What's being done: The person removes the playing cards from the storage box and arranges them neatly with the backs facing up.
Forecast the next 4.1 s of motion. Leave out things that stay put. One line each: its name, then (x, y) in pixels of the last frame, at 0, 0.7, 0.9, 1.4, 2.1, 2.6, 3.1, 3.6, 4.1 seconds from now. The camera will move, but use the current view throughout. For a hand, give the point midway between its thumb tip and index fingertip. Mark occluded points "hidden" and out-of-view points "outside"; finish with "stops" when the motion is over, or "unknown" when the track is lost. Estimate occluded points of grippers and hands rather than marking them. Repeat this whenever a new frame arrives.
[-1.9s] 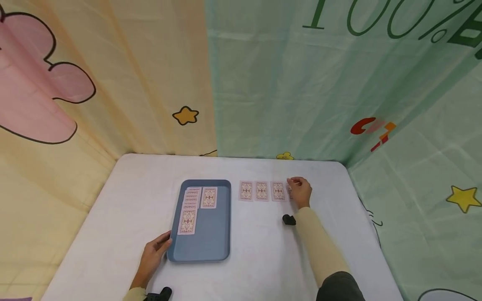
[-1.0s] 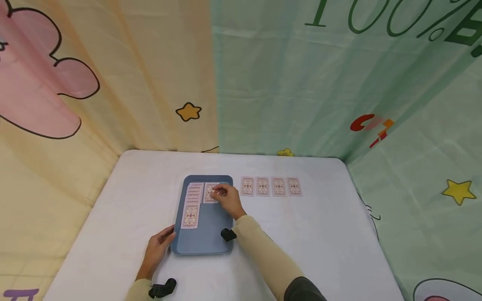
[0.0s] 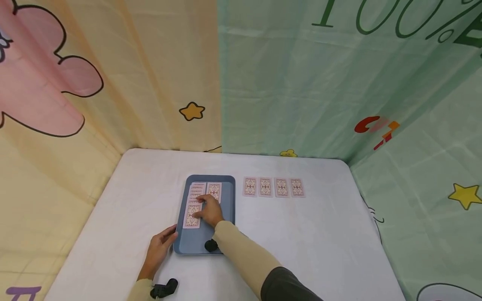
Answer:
red-backed playing card: (193, 217) (192, 218) (192, 218) (192, 219) (193, 221) (208, 218) (238, 204) (273, 200) (304, 192)
right hand: (192, 209) (191, 210) (192, 211) (191, 214) (192, 213) (205, 206) (236, 191) (273, 187) (306, 180)

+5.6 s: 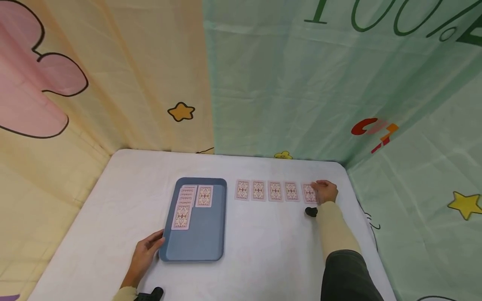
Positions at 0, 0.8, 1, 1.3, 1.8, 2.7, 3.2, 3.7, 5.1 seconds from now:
red-backed playing card: (182, 217) (182, 217) (182, 217) (182, 217) (182, 217) (180, 219) (180, 222) (179, 226) (217, 215)
right hand: (313, 184) (264, 178) (240, 183) (214, 191) (185, 207) (178, 213) (178, 214) (179, 217) (217, 202)

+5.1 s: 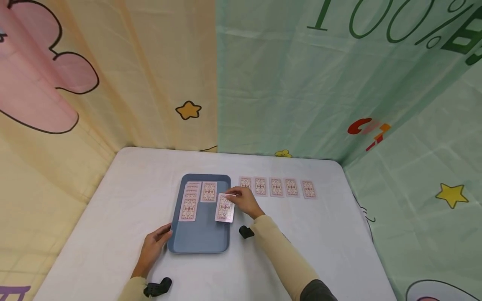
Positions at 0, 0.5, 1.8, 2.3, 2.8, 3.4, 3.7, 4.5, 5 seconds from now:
red-backed playing card: (225, 207) (246, 206) stops
right hand: (223, 197) (245, 195) (244, 200) (244, 197) (213, 191) (189, 201) (187, 203) stops

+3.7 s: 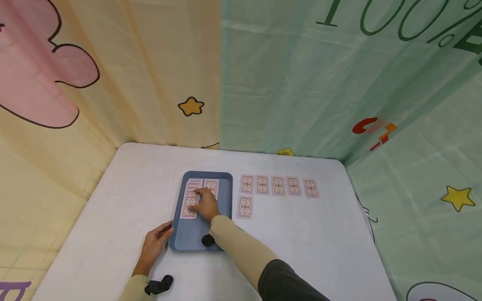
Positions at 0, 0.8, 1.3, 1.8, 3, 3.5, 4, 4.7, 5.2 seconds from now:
red-backed playing card: (189, 207) (190, 209) (190, 212) (198, 212) (251, 205) (263, 207) stops
right hand: (188, 201) (188, 205) (189, 204) (196, 200) (249, 195) (262, 197) (262, 200) (264, 200) (264, 194)

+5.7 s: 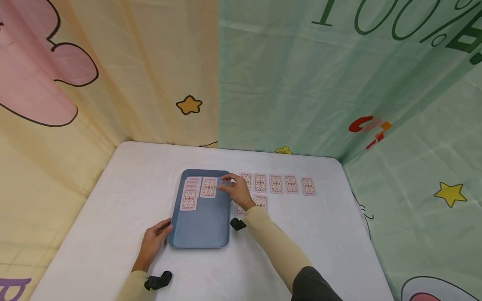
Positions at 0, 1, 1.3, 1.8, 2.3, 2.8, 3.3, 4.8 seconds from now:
red-backed playing card: (189, 199) (189, 199) (188, 200) (189, 200) (189, 203) (191, 200) (211, 204) (278, 209)
right hand: (217, 183) (189, 193) (189, 195) (189, 195) (189, 197) (191, 192) (209, 194) (278, 199)

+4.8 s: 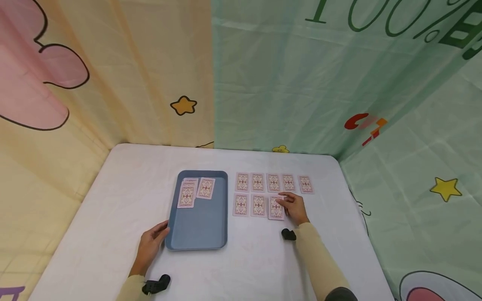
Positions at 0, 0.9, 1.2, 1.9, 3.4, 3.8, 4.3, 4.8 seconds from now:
red-backed playing card: (186, 196) (186, 196) (186, 196) (186, 196) (185, 199) (186, 200) (188, 197) (207, 196)
right hand: (276, 198) (277, 200) (278, 199) (232, 182) (185, 195) (184, 194) (188, 187) (205, 186)

